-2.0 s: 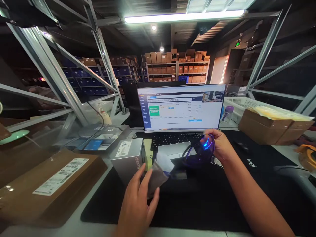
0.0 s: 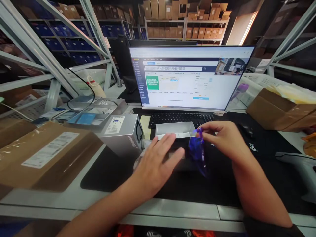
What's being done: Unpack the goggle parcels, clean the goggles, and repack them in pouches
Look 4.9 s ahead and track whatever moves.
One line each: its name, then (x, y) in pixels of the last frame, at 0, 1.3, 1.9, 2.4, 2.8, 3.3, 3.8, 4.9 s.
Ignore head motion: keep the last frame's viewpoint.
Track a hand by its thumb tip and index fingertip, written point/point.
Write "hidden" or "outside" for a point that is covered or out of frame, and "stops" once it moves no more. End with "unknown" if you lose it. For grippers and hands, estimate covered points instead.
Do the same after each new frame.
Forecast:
purple mirrored goggles: (198, 151) (187, 141) (183, 144) (180, 141) (178, 132) (165, 130) (171, 130) (184, 131)
white cleaning cloth: hidden hidden (223, 134) (217, 131) (236, 124) (191, 131) (164, 156) (189, 150)
left hand: (170, 164)/(185, 154) (181, 146)/(181, 137) (171, 144)/(176, 137) (171, 143)/(174, 137) (165, 140)/(171, 127) (161, 136)/(161, 124) (169, 143)/(164, 124) (173, 150)/(181, 134)
right hand: (198, 134)/(196, 132) (205, 154)/(196, 119) (219, 130)/(220, 128) (217, 133)/(220, 133) (245, 114)/(244, 117) (209, 124)/(205, 128) (169, 143)/(183, 144) (191, 139)/(210, 143)

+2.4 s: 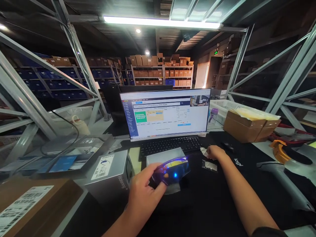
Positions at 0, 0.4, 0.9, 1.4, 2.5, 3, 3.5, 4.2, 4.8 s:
purple mirrored goggles: (172, 170) (168, 162) (157, 162) (162, 161) (173, 161) (170, 171) (155, 162) (171, 164) (173, 172)
white cleaning cloth: (205, 152) (217, 144) (179, 159) (160, 187) (177, 178) (183, 172) (177, 159) (170, 187) (181, 178)
left hand: (164, 175)/(166, 167) (158, 172)/(162, 158) (154, 169)/(153, 157) (162, 176)/(155, 157) (166, 182)/(171, 164) (161, 178)/(167, 160) (155, 173)/(149, 154) (167, 180)/(166, 163) (163, 182)/(174, 166)
right hand: (206, 154)/(209, 154) (221, 134)/(221, 137) (191, 151)/(190, 155) (162, 175)/(174, 174) (178, 168)/(196, 167) (185, 160)/(203, 157) (187, 152)/(197, 159) (167, 180)/(188, 180) (181, 170)/(201, 164)

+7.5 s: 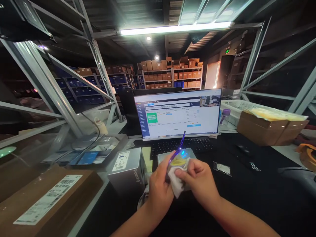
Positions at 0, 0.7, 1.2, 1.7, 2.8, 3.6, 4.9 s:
purple mirrored goggles: (178, 159) (180, 163) (179, 163) (180, 157) (177, 160) (176, 161) (179, 166)
white cleaning cloth: (177, 180) (188, 175) (187, 177) (180, 181) (176, 185) (207, 154) (191, 179)
left hand: (176, 173)/(172, 154) (176, 177)/(176, 156) (177, 176)/(175, 155) (177, 176)/(174, 156) (177, 177)/(172, 157) (165, 171)/(174, 152) (167, 174)/(177, 157)
right hand: (178, 169)/(198, 177) (185, 160)/(203, 168) (184, 161)/(203, 167) (178, 167)/(199, 173) (173, 175)/(194, 186) (208, 148)/(232, 156) (195, 170)/(208, 167)

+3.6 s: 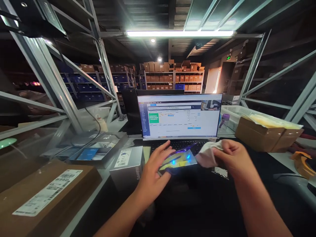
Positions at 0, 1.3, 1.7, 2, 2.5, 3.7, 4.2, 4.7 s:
purple mirrored goggles: (178, 160) (181, 165) (180, 164) (179, 164) (168, 157) (176, 161) (183, 157) (181, 157)
white cleaning cloth: (207, 155) (193, 178) (188, 175) (187, 173) (183, 170) (189, 175) (180, 181) (175, 182)
left hand: (167, 169)/(176, 151) (169, 172)/(179, 156) (172, 172)/(183, 157) (169, 171)/(177, 154) (161, 163)/(162, 148) (166, 169)/(174, 152) (177, 173)/(177, 156) (175, 172)/(174, 155)
right hand: (210, 150)/(231, 158) (196, 169)/(209, 168) (190, 162)/(207, 169) (187, 163)/(206, 174) (186, 165)/(201, 177) (194, 162)/(204, 168) (180, 168)/(197, 179) (176, 169)/(194, 181)

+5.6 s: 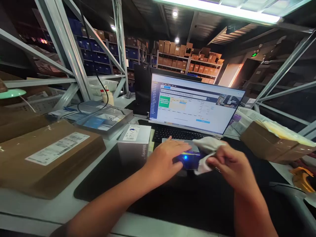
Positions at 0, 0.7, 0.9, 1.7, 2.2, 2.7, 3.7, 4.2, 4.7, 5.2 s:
purple mirrored goggles: (188, 159) (187, 164) (188, 167) (188, 158) (188, 152) (174, 138) (186, 149) (186, 150) (186, 148) (185, 144)
white cleaning cloth: (206, 153) (195, 174) (203, 185) (188, 167) (226, 155) (189, 151) (198, 161) (198, 162) (195, 161) (190, 157)
left hand: (176, 158)/(192, 149) (181, 159)/(189, 156) (180, 160)/(188, 157) (181, 156)/(189, 155) (172, 147)/(178, 139) (169, 142)/(171, 129) (185, 161)/(188, 149) (185, 161)/(188, 149) (185, 157)/(186, 147) (183, 153)/(182, 144)
right hand: (209, 157)/(225, 168) (191, 171)/(209, 174) (198, 175)/(218, 178) (185, 165)/(203, 174) (234, 152)/(251, 162) (195, 154)/(193, 141) (190, 164)/(190, 169) (190, 168)/(189, 171) (192, 166)/(189, 174) (193, 159)/(192, 168)

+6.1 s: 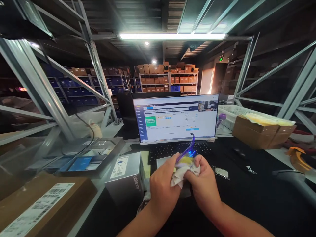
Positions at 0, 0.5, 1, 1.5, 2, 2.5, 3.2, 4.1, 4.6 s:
purple mirrored goggles: (186, 156) (182, 160) (185, 172) (181, 169) (181, 171) (181, 171) (183, 172) (187, 146) (185, 157)
white cleaning cloth: (183, 173) (191, 158) (202, 163) (195, 168) (191, 166) (194, 167) (196, 167) (192, 162) (186, 171)
left hand: (180, 171)/(180, 154) (174, 169)/(181, 153) (170, 177)/(185, 163) (169, 170)/(175, 160) (172, 171)/(180, 162) (177, 170)/(184, 166) (173, 170)/(181, 162) (166, 162)/(166, 149) (180, 173)/(182, 166)
right hand: (182, 173)/(196, 169) (194, 154)/(196, 153) (204, 166)/(211, 155) (199, 170)/(192, 154) (197, 170)/(192, 148) (196, 169)/(200, 151) (201, 161)/(200, 163) (193, 160)/(203, 159) (181, 173)/(201, 183)

